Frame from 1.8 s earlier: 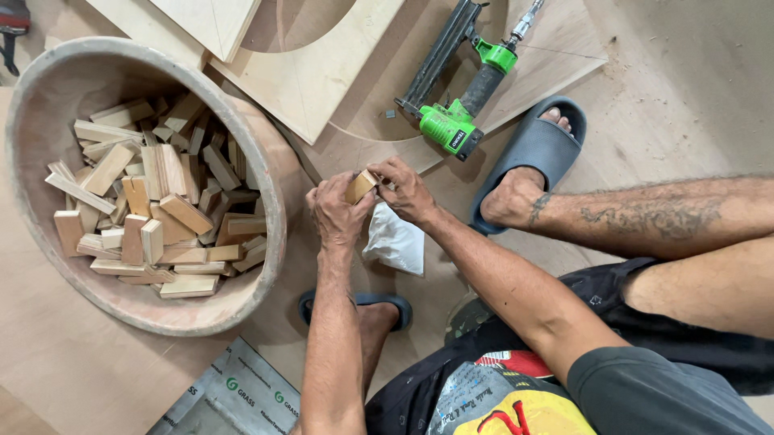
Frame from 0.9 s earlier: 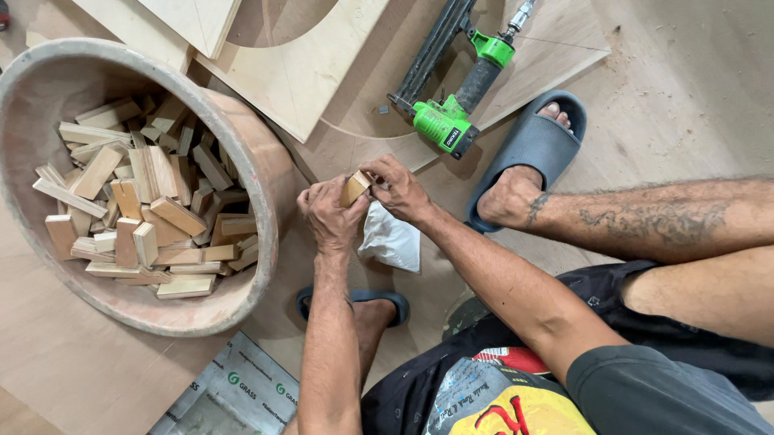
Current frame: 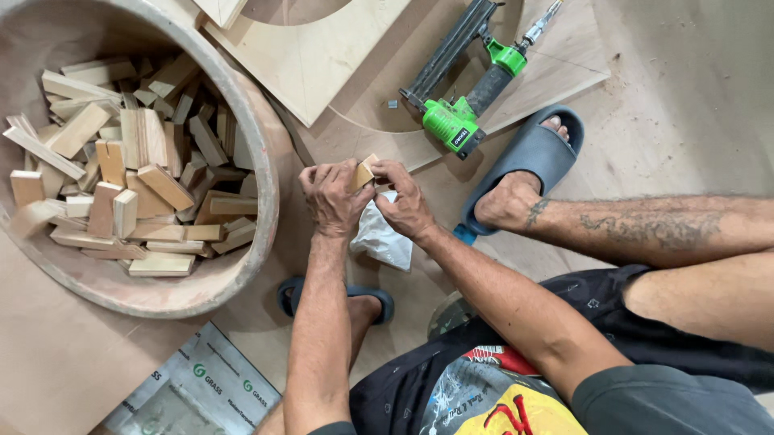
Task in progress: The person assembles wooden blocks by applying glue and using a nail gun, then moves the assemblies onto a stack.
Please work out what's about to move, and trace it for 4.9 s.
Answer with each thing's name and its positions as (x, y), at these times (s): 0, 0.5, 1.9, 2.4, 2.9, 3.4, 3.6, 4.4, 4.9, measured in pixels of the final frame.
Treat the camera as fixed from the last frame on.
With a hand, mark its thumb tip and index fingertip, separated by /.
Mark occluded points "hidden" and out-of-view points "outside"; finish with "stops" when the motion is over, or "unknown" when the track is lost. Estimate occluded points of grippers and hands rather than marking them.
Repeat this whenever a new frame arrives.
green pneumatic nail gun: (467, 94) (467, 94) (377, 152) (376, 153) (379, 156) (444, 110) (479, 108) stops
wooden block assembly: (364, 174) (367, 174) (378, 163) (379, 161) (377, 164) (374, 164) (359, 170) (348, 205) (349, 236)
left hand: (370, 185)/(358, 165) (374, 183)/(360, 164) (385, 171)/(373, 158) (385, 172)/(373, 157) (385, 168)/(372, 160) (381, 171)/(368, 161) (375, 174)/(357, 158) (308, 189)/(312, 171) (351, 245)/(328, 210)
right hand: (374, 194)/(369, 169) (397, 180)/(386, 156) (412, 166)/(419, 145) (410, 162)/(413, 141) (416, 164)/(420, 145) (474, 129)/(438, 95) (496, 133)/(467, 96) (386, 210)/(352, 195) (367, 249)/(337, 221)

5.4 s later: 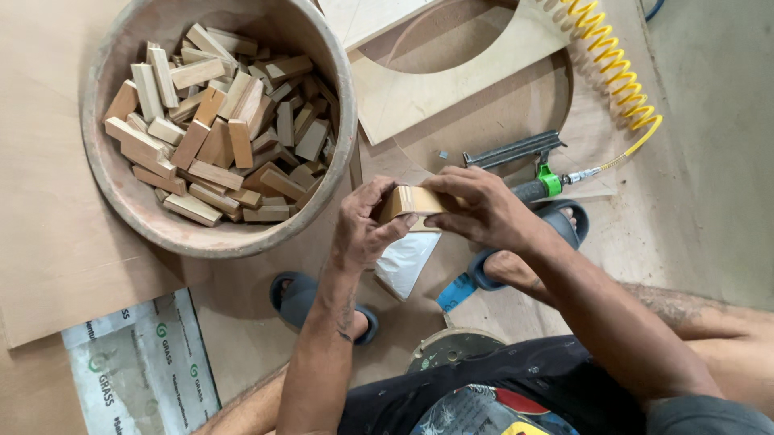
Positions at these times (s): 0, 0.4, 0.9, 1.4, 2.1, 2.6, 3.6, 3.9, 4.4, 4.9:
green pneumatic nail gun: (518, 175) (518, 175) (518, 175) (518, 175) (518, 175) (518, 175) (518, 175) (518, 175) (516, 183) (504, 191)
right hand: (428, 221)/(416, 189) (407, 206)/(399, 188) (407, 212)/(409, 185) (408, 211)/(410, 196) (410, 211)/(410, 199) (411, 205)/(402, 186) (408, 215)/(408, 184) (409, 214)/(412, 192) (506, 208)/(510, 184) (510, 207)/(498, 182)

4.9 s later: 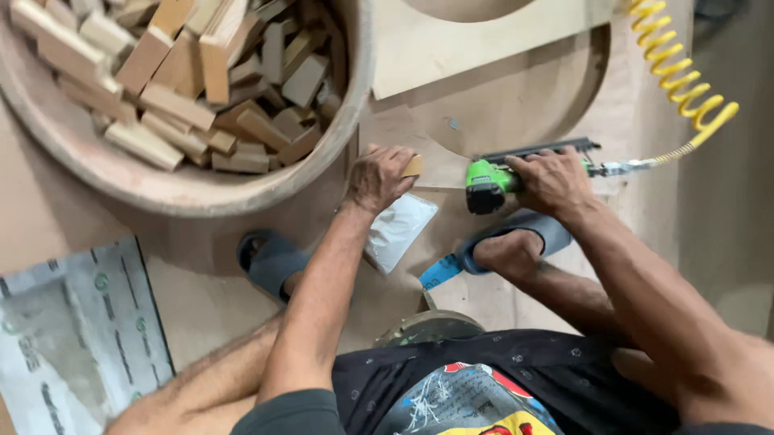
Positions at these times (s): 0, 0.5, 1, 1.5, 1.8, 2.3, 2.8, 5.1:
green pneumatic nail gun: (520, 176) (455, 154) (442, 150) (437, 155) (434, 160) (505, 155) (516, 168) (516, 168)
wooden block assembly: (410, 167) (430, 160) (436, 157) (435, 158) (435, 157) (426, 156) (402, 152) outside
left hand: (414, 176)/(411, 156) (423, 177)/(417, 158) (427, 174)/(422, 157) (424, 174)/(420, 157) (425, 174)/(418, 158) (420, 173)/(414, 153) (408, 168)/(411, 154) outside
right hand: (520, 193)/(512, 165) (500, 177)/(506, 169) (485, 172)/(497, 158) (487, 175)/(499, 160) (493, 174)/(504, 163) (530, 174)/(520, 137) (511, 194)/(513, 152) (518, 190)/(530, 144)

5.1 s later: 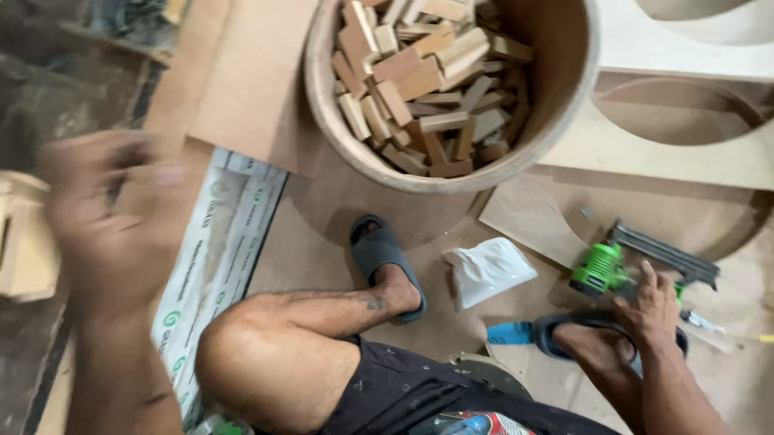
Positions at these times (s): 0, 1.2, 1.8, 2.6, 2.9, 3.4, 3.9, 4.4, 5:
white plastic glue bag: (490, 271) (490, 271) (509, 308) (520, 296) (502, 265) (559, 281) (575, 295) (569, 300) (555, 304)
small plywood block: hidden (447, 138) (451, 205) (428, 204) (440, 199) (504, 215) (521, 252) (521, 243) (518, 250)
left hand: (161, 166)/(149, 146) (445, 117)/(447, 131) (453, 176)/(455, 172) (435, 180)/(435, 182) (431, 173)/(452, 168) (502, 229)/(515, 192) (527, 275)/(536, 244) (529, 259)/(541, 232) (522, 272)/(536, 243)
right hand: (616, 298)/(646, 263) (443, 276)/(466, 258) (445, 311)/(469, 283) (472, 295)/(479, 277) (496, 267)/(503, 257) (528, 260)/(539, 241) (545, 260)/(557, 267) (539, 272)/(549, 269) (532, 279)/(540, 278)

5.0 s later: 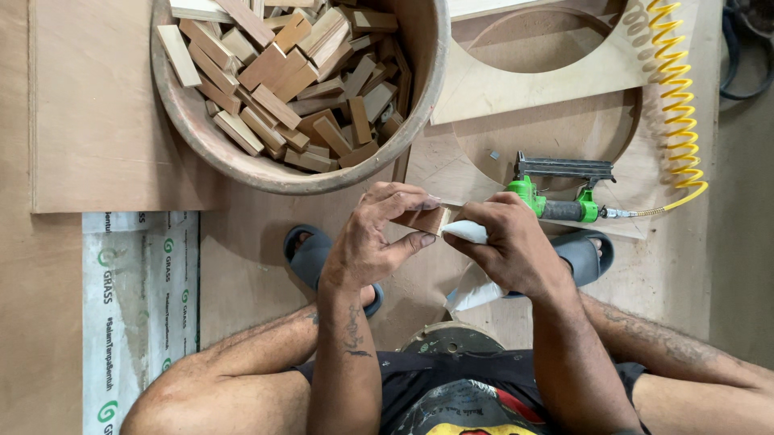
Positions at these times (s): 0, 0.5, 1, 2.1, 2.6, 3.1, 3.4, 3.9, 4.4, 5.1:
white plastic glue bag: (472, 257) (474, 251) (450, 252) stops
small plywood block: (422, 219) (423, 221) (251, 185) (271, 171) (399, 162) (412, 184) (422, 188) (404, 181) (411, 182) (452, 161)
small plywood block: hidden hidden hidden (323, 123) (453, 186) (470, 191) (478, 189) (468, 180) (445, 194) (445, 195)
left hand: (434, 237)/(436, 206) (433, 240)/(437, 210) (222, 184)/(229, 162) (261, 163)/(262, 154) (439, 176)/(407, 144) (457, 182)/(427, 163) (463, 178)/(435, 170) (399, 176)/(402, 151) (393, 188)/(410, 138) (450, 191)/(427, 169)
right hand: (449, 240)/(456, 237) (453, 226)/(463, 227) (416, 250)/(425, 231) (343, 144)/(342, 123) (457, 204)/(449, 180) (467, 210)/(476, 189) (475, 212)/(480, 193) (473, 199)/(468, 162) (450, 217)/(451, 177) (442, 221)/(464, 179)

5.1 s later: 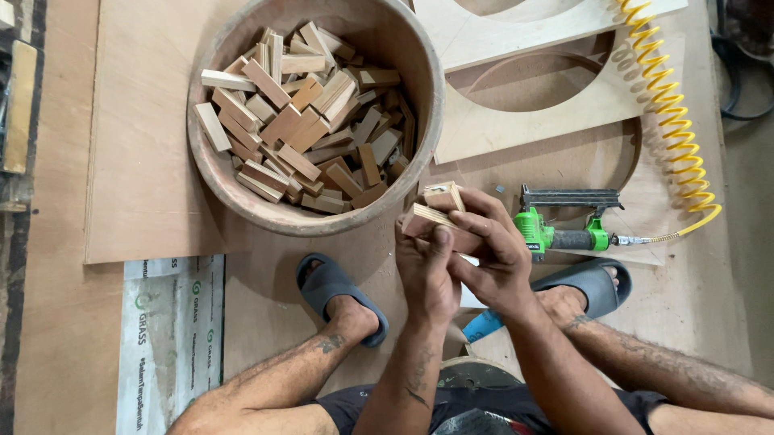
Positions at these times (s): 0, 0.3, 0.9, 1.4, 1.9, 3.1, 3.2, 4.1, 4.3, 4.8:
small plywood block: (444, 198) (472, 201) (484, 231) (479, 238) (480, 246) (481, 250) (482, 250) (484, 240) stops
small plywood block: (440, 230) (406, 227) (417, 239) (434, 238) (434, 246) (438, 253) (438, 253) (443, 245) (444, 242) (451, 242)
left hand: (444, 225)/(424, 206) (385, 216)/(401, 188) (413, 228)/(425, 207) (453, 259)/(438, 226) (452, 268)/(438, 232) (457, 265)/(447, 234) (457, 264)/(448, 234) (461, 256)/(451, 226) (464, 254)/(451, 224) (467, 253)/(456, 226)
right hand: (438, 253)/(454, 214) (459, 235)/(492, 205) (487, 249)/(471, 224) (471, 260)/(471, 239) (471, 264)/(472, 248) (474, 262)/(474, 251) (474, 262)/(474, 251) (479, 254)/(479, 241) stops

